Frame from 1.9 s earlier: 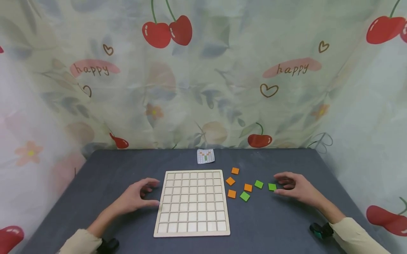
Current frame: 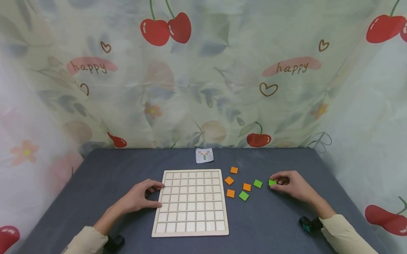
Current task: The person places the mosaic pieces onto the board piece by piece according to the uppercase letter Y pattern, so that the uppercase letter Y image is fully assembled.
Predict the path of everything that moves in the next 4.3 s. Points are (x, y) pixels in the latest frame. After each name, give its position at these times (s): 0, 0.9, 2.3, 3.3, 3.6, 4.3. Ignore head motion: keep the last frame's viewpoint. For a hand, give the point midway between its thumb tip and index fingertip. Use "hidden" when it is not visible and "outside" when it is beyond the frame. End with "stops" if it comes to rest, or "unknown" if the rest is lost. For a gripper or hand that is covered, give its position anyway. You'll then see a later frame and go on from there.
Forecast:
green square mosaic tile: (272, 183) (266, 189) (236, 201) (218, 210) (212, 213) (203, 216)
right hand: (268, 181) (262, 188) (235, 199) (218, 208) (212, 211) (203, 215)

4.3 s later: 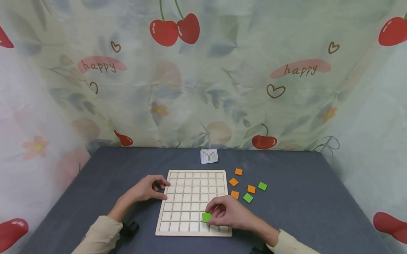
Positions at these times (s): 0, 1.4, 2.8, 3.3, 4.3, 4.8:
green square mosaic tile: (207, 217) (195, 215) stops
right hand: (207, 215) (195, 213) (193, 213) (197, 212) (239, 203) (257, 196)

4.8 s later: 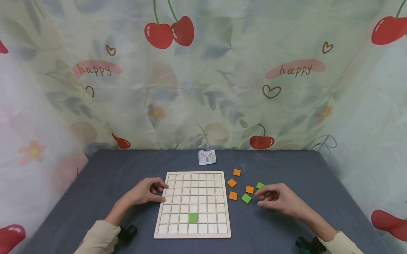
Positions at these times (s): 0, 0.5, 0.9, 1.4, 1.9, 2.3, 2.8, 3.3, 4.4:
green square mosaic tile: (260, 186) (260, 186) (260, 186) (260, 186) (260, 185) (261, 185) (261, 185) (257, 183) (241, 190)
right hand: (255, 196) (261, 187) (259, 183) (256, 183) (255, 183) (256, 183) (256, 183) (253, 181) (239, 190)

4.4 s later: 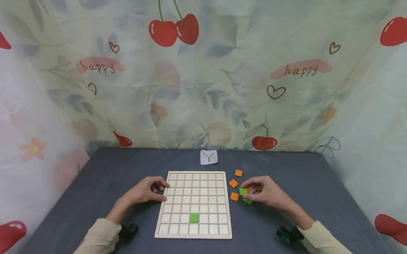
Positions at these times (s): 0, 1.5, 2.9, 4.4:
green square mosaic tile: (244, 191) (225, 212) (203, 208) (194, 207)
right hand: (241, 190) (225, 210) (202, 205) (194, 204)

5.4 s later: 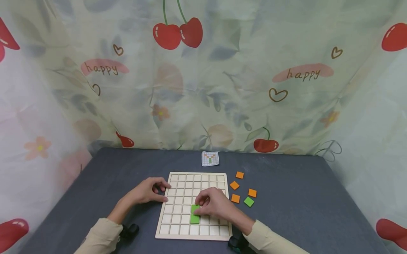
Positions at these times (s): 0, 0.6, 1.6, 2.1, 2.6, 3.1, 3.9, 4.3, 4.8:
right hand: (195, 206) (203, 205) (234, 199) (247, 198) (247, 200) (246, 199) (247, 200) (248, 201) (249, 197)

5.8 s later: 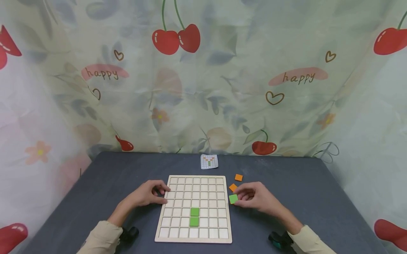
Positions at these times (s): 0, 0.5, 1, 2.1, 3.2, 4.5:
green square mosaic tile: (233, 199) (221, 200) (209, 200) (198, 202) stops
right hand: (233, 196) (221, 198) (209, 198) (198, 199) stops

